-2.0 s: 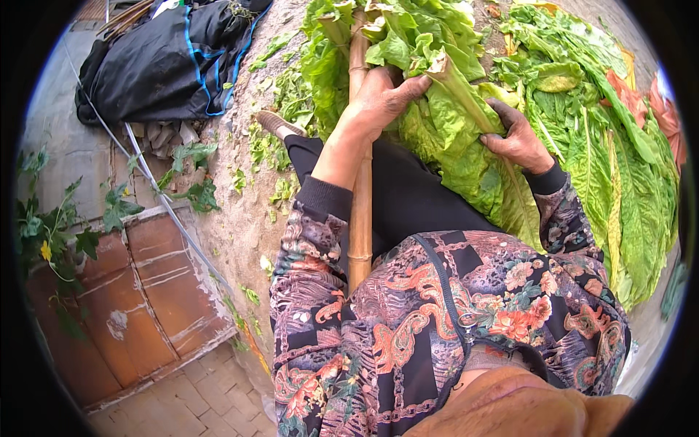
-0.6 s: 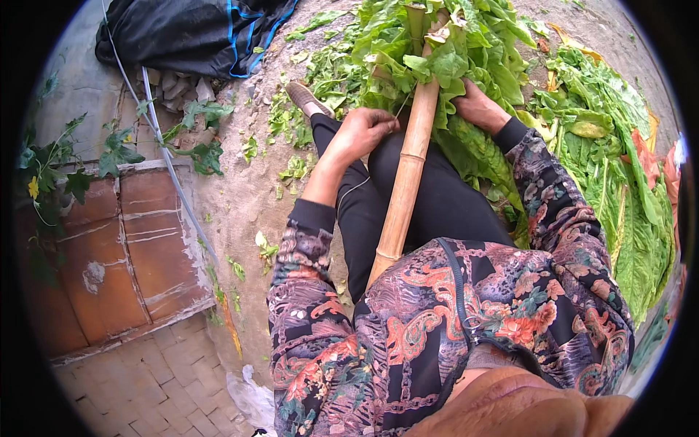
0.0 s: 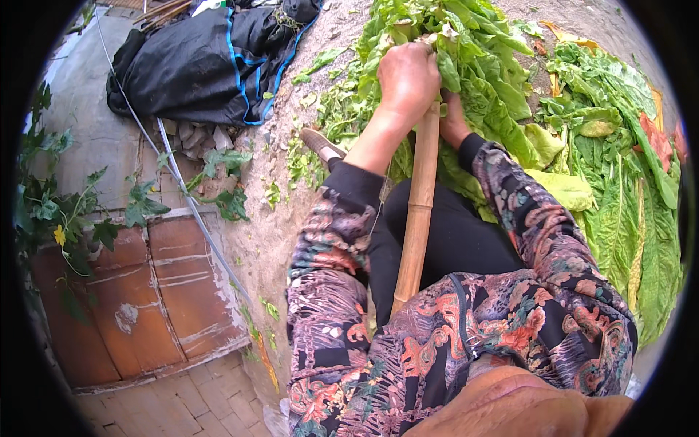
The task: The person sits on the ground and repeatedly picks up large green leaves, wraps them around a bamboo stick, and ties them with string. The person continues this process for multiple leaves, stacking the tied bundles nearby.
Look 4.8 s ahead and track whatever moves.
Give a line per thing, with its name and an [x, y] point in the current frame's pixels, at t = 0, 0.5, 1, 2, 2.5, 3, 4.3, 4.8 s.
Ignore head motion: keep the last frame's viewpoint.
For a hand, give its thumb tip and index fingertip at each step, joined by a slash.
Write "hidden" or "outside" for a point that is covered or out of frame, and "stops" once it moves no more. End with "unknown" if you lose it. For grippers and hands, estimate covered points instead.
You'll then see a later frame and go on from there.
thin white string: [377, 216] [455, 106] [445, 99] hidden hidden hidden [431, 103] [430, 92]
bunch of yellow-tipped green leaves: hidden hidden [548, 219] [523, 175] [500, 153] [482, 92] [489, 132] [489, 132]
bunch of large green leaves: hidden hidden hidden hidden hidden hidden [580, 256] [582, 230]
left hand: [433, 59]/[429, 59] [459, 131]/[462, 128] [466, 142]/[462, 135] [459, 116]/[463, 112] [452, 117]/[453, 113] [385, 57]/[391, 58] [444, 128]/[447, 124] [453, 120]/[451, 115]
right hand: [434, 98]/[429, 89] [480, 153]/[479, 141] [555, 176]/[576, 168] [526, 162]/[521, 154] [486, 144]/[493, 111] [451, 101]/[443, 76] [606, 200]/[616, 194] [615, 173]/[622, 166]

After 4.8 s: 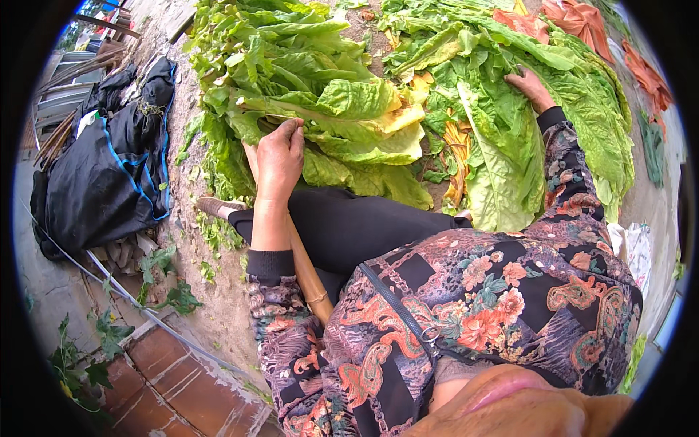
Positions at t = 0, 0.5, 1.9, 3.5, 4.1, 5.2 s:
bunch of large green leaves: [502, 147] [397, 123] [328, 164] hidden hidden hidden
bunch of broad pale green leaves: hidden hidden [511, 137] [348, 151] [327, 180] [327, 116]
left hand: [301, 128]/[300, 123] [326, 133]/[313, 107] [264, 133]/[264, 138] [292, 102]/[277, 86] [277, 114]/[264, 94] [257, 155]/[257, 147]
right hand: [508, 77]/[514, 67] [386, 93]/[377, 83] [263, 119]/[262, 113] [361, 135]/[358, 110] [352, 98]/[335, 85] [298, 131]/[284, 94]

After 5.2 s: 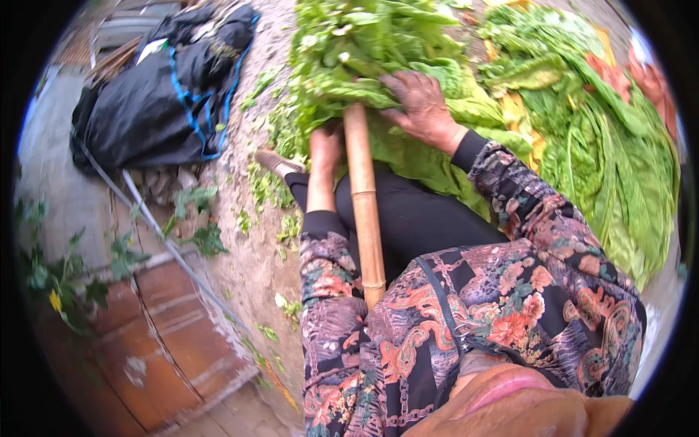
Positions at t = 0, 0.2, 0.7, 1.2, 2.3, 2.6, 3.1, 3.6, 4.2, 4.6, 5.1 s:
thin white string: hidden hidden hidden [349, 116] [344, 129] [343, 133] [346, 146] [379, 132] [386, 178] [388, 171] [406, 120]
bunch of broad pale green leaves: [442, 109] [462, 121] [433, 102] [433, 102] [433, 102] [433, 102] [433, 102] [433, 102] [433, 102] [433, 102] hidden
bunch of crinkled green leaves: hidden hidden [575, 190] [589, 208] [431, 164] [453, 174] [419, 167] [427, 145] [437, 168] [437, 168] hidden
bunch of mottled yellow-green leaves: hidden hidden hidden hidden hidden hidden hidden hidden [602, 189] [615, 197] [515, 152]
left hand: [339, 122]/[340, 116] [340, 126]/[335, 117] [320, 163]/[329, 164] [358, 130]/[364, 129] [388, 103]/[385, 89] [343, 156]/[353, 152] [336, 169]/[339, 167] [390, 157]/[389, 153] [416, 216]/[413, 218] [422, 211]/[421, 208] [471, 175]/[450, 134]
right hand: [388, 112]/[385, 76] [376, 131]/[395, 89] [598, 128]/[620, 113] [610, 163]/[619, 168] [423, 163]/[407, 137] [441, 163]/[427, 155] [372, 143]/[363, 122] [352, 126]/[354, 117] [592, 146]/[611, 140] [601, 182]/[611, 179] [529, 171]/[536, 144]

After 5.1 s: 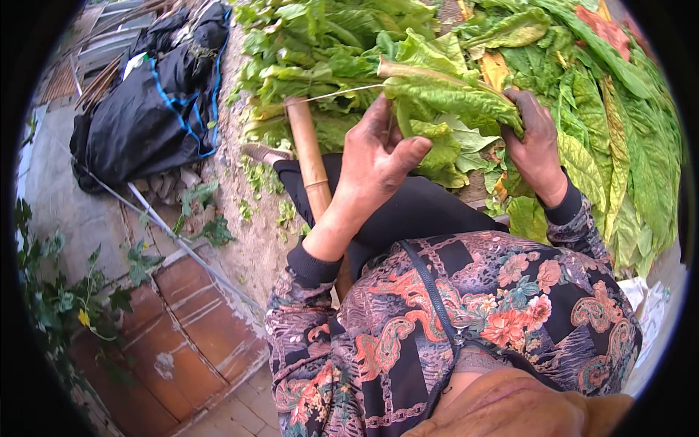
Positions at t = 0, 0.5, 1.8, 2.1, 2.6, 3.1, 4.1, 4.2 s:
bamboo pole: [315, 184] [315, 184] [315, 184] [332, 188] [294, 193] [304, 241] [280, 176] [283, 169]
thin white string: [344, 92] [304, 111] [310, 136] hidden hidden hidden [301, 252] [301, 242]
bunch of mottled yellow-green leaves: [464, 104] [405, 105] [399, 83] [368, 81] stops
left hand: [422, 137]/[400, 96] [356, 137]/[338, 106] [306, 163]/[309, 165] [363, 259]/[352, 244] [317, 276]/[312, 255] [322, 292]/[309, 280] [280, 216]/[281, 215] [284, 214]/[284, 212]
right hand: [508, 126]/[509, 94] [448, 72]/[441, 57] [419, 117]/[417, 70] [511, 195]/[515, 196] [533, 230]/[535, 235] [476, 206]/[481, 214] [451, 213]/[456, 219] [448, 202]/[453, 208]

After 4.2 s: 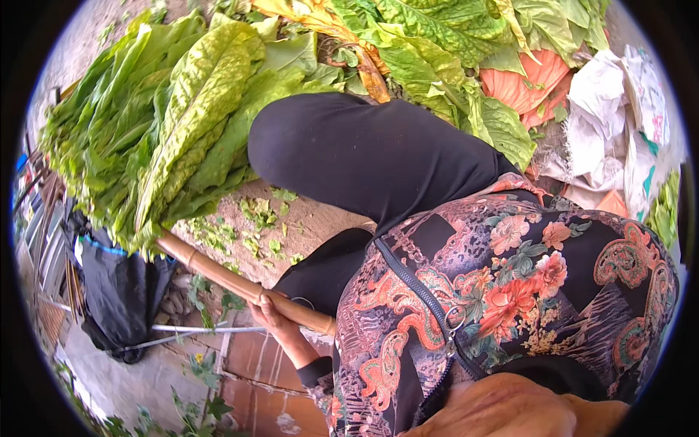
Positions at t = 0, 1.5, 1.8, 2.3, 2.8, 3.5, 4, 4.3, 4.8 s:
bamboo pole: [218, 273] [242, 303] [256, 298] [238, 284] [234, 253] [241, 261] [254, 276] [287, 275] [287, 275]
thin white string: [300, 300] hidden hidden [284, 302] [263, 269] [281, 284] [221, 329] [221, 337] [221, 348]
bunch of smooth light green leaves: [502, 126] [502, 126] [502, 126] [523, 113] [498, 91] [548, 107] [381, 283] [264, 326] [292, 357]
left hand: [262, 297]/[259, 287] [255, 311]/[258, 297] [281, 309]/[272, 288] [293, 306]/[285, 288] [272, 272]/[263, 258] [289, 288]/[278, 270] [280, 325]/[262, 312] [256, 329]/[244, 321] [274, 346]/[260, 323]
right hand: [396, 133]/[403, 131] [469, 133]/[475, 120] [495, 126]/[493, 110] [483, 72]/[491, 62] [474, 75]/[483, 61] [560, 54]/[571, 53] [287, 102]/[193, 85] [254, 293]/[227, 294] [290, 366]/[236, 347]

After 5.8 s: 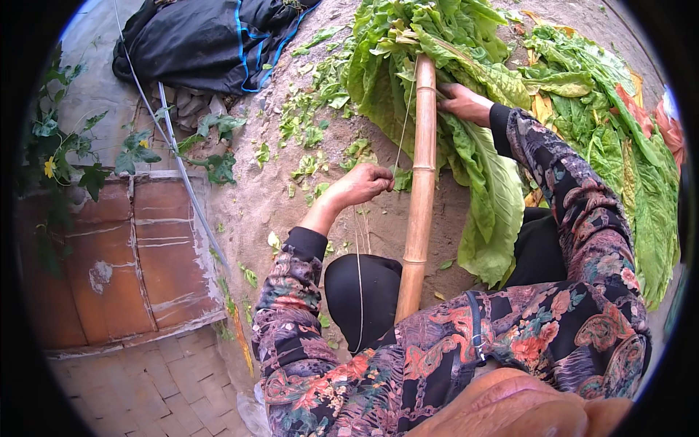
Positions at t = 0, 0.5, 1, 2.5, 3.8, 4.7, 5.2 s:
thin white string: [404, 126] [424, 102] [451, 69] [429, 80] [433, 74] [447, 65] hidden
bunch of smooth light green leaves: [483, 186] [468, 157] [433, 171] [469, 176] stops
bunch of long green leaves: hidden hidden hidden [544, 230] [563, 276] [538, 157] [513, 145]
left hand: [389, 185]/[387, 188] [373, 29]/[373, 29] [469, 88]/[474, 96] [440, 101]/[446, 106] [448, 95]/[453, 100] [497, 100]/[483, 96] [465, 97]/[461, 81]
right hand: [435, 106]/[429, 92] [422, 107]/[415, 100] [387, 85]/[387, 79] [539, 249]/[562, 248] [599, 230]/[610, 219] [564, 193]/[568, 166] [509, 112]/[496, 98]

